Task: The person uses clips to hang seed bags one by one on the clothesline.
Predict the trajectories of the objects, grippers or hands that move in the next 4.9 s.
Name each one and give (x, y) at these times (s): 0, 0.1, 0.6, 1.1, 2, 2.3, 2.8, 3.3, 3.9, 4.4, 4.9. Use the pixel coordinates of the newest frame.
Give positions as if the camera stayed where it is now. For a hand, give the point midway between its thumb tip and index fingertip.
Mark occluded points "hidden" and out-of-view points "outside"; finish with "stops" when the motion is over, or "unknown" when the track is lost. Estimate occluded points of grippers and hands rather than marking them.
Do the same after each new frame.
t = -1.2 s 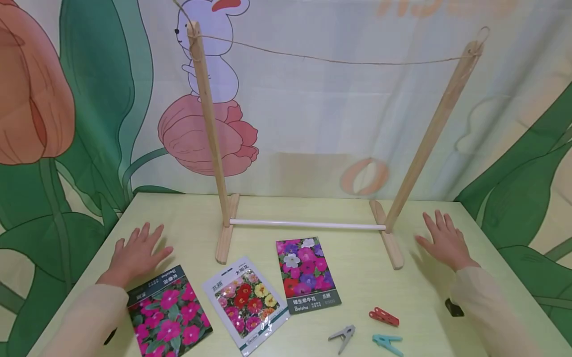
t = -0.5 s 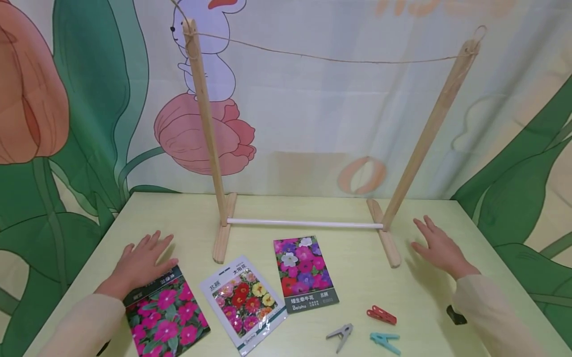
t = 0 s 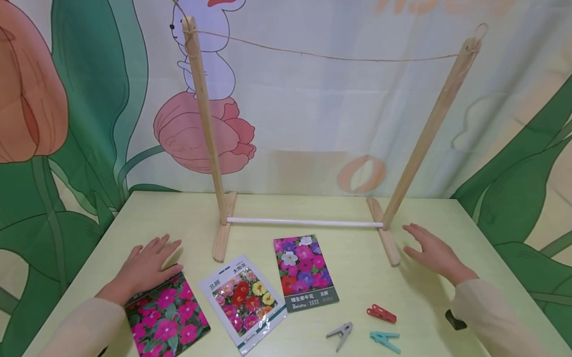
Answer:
dark green seed packet with pink flowers: (166, 313) (166, 313) (166, 313) (166, 315) (167, 316) (166, 318) (163, 320) (161, 320) (158, 319) (153, 318) (159, 318)
right hand: (384, 231) (383, 233) (378, 239) (371, 246) (364, 258) (360, 262) (355, 270) (353, 277) (352, 283) stops

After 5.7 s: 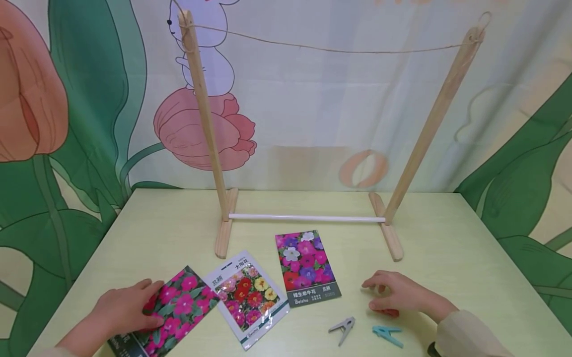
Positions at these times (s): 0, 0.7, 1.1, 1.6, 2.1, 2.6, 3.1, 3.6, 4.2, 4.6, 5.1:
dark green seed packet with pink flowers: (166, 314) (167, 313) (168, 313) (168, 313) (170, 313) (170, 314) (168, 313) (167, 312) (165, 308) (166, 302) (170, 297)
red clothespin: (386, 311) (386, 311) (386, 311) (386, 311) (387, 310) (389, 310) (389, 307) (385, 301) (381, 291) (381, 283) (379, 273)
left hand: (171, 289) (189, 263) (192, 261) (194, 263) (194, 263) (192, 264) (186, 261) (186, 258) (185, 250) (185, 244) (184, 237)
right hand: (349, 282) (350, 285) (352, 287) (355, 288) (358, 288) (361, 289) (362, 287) (356, 275) (356, 268) (357, 262) (356, 253)

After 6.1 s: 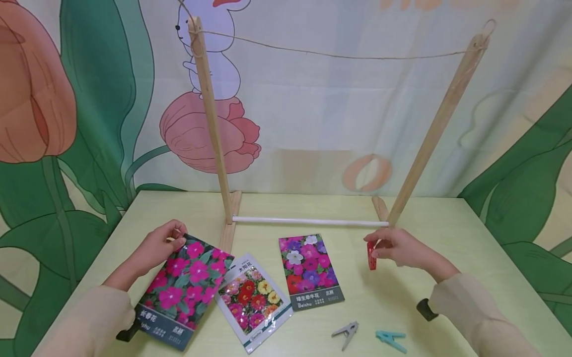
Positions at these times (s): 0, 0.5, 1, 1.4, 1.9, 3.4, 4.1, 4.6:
dark green seed packet with pink flowers: (185, 290) (191, 286) (197, 281) (201, 276) (205, 272) (214, 255) (219, 245) (222, 236)
red clothespin: (372, 256) (369, 250) (368, 242) (364, 236) (361, 231) (355, 207) (352, 197) (350, 189)
left hand: (191, 231) (194, 228) (196, 223) (197, 220) (199, 217) (203, 202) (205, 195) (207, 189)
right hand: (352, 241) (351, 237) (350, 229) (347, 225) (344, 219) (339, 199) (336, 190) (334, 183)

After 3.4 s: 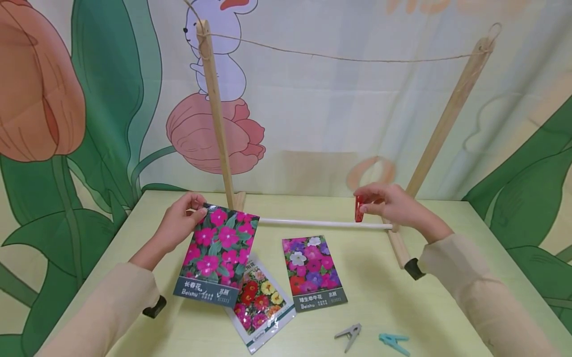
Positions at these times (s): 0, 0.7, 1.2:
dark green seed packet with pink flowers: (218, 255) (223, 245) (227, 236)
red clothespin: (359, 208) (356, 198) (354, 190)
left hand: (208, 202) (210, 195) (211, 189)
right hand: (343, 200) (340, 191) (338, 185)

